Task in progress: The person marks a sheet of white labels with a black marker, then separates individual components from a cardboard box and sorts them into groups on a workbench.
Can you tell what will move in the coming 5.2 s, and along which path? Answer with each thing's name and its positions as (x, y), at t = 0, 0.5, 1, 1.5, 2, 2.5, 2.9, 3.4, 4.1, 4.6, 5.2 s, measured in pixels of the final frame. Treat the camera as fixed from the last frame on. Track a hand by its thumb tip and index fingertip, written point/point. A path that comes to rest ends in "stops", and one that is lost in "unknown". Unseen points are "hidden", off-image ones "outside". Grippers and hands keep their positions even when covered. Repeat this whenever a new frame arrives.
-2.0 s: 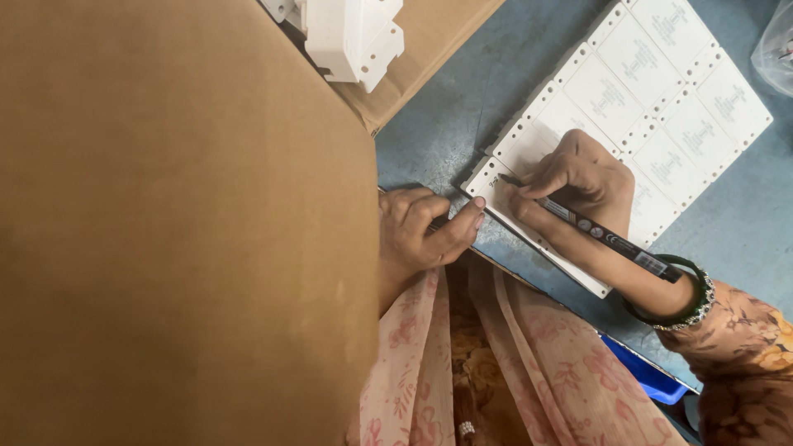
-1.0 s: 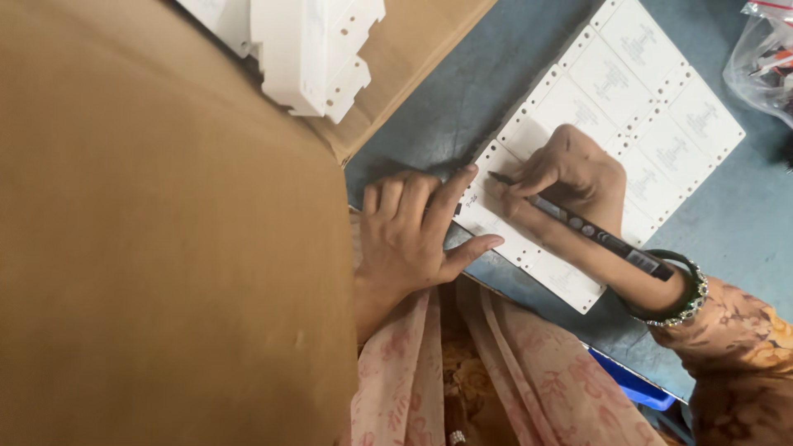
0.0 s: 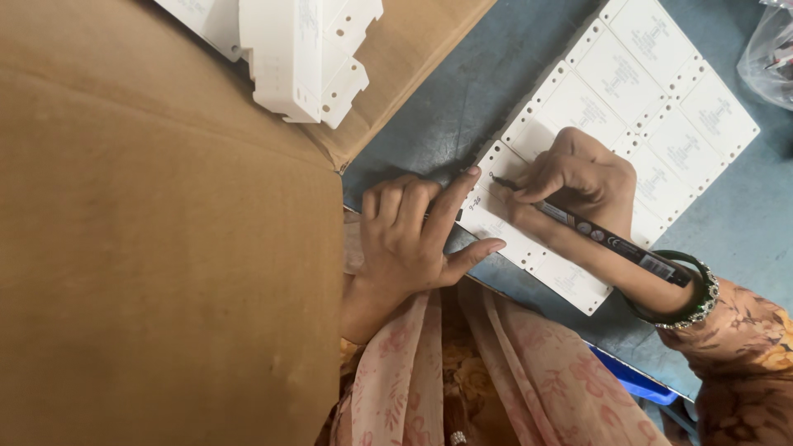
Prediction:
black marker pen: (591, 230) (591, 229) (593, 225) (599, 225) (596, 225) (632, 193) (620, 197) (622, 196) (623, 196) (626, 195) (628, 191)
left hand: (504, 242)/(469, 167) (502, 244)/(469, 168) (504, 245)/(469, 169) (503, 246)/(469, 169) (502, 244)/(469, 169) (526, 241)/(493, 137) stops
right hand: (510, 201)/(528, 200) (511, 198)/(528, 198) (516, 195)/(532, 195) (522, 195)/(536, 193) (520, 194)/(535, 195) (539, 163)/(560, 163) (531, 166)/(552, 164) (533, 165)/(553, 164) (534, 163)/(557, 164) (536, 163)/(557, 161) (540, 159)/(560, 158)

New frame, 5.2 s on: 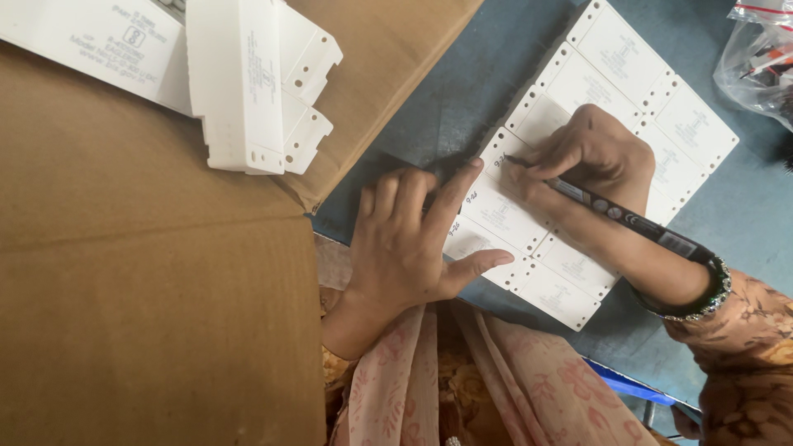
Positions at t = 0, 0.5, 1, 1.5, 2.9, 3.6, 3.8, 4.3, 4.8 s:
black marker pen: (610, 208) (671, 180) (633, 180) (635, 177) (636, 180) (637, 176) (661, 165) (663, 137) (664, 137)
left hand: (510, 261)/(470, 161) (520, 253)/(478, 138) (540, 227)/(504, 118) (541, 227)/(505, 116) unknown
right hand: (521, 178)/(541, 177) (558, 147)/(578, 149) (538, 151)/(560, 148) (536, 148)/(556, 147) (542, 153)/(561, 149) (544, 149)/(563, 145) (560, 131)/(581, 134) (565, 114)/(585, 111) (565, 115)/(585, 112)

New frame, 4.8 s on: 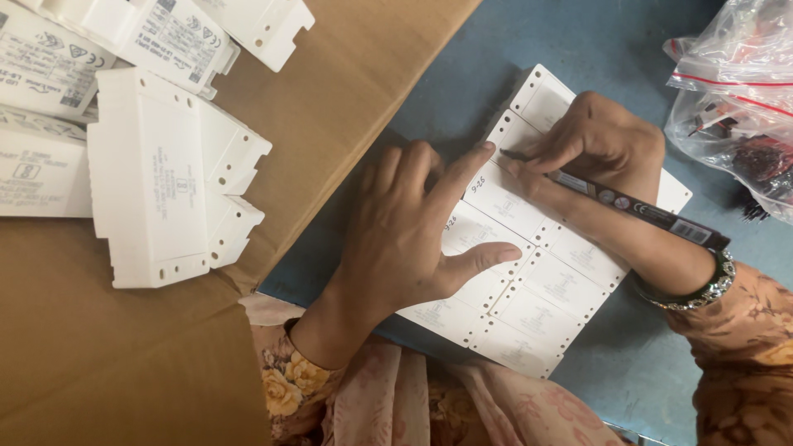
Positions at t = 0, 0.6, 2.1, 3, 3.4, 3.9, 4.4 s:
black marker pen: (613, 198) (618, 199) (620, 191) (652, 144) (645, 150) (648, 148) (659, 147)
left hand: (516, 259)/(479, 148) (514, 261)/(477, 148) (512, 259)/(476, 147) (541, 221)/(500, 101) stops
right hand: (519, 171)/(537, 170) (520, 173)/(537, 175) (520, 158)/(542, 167) (544, 110)/(571, 115) stops

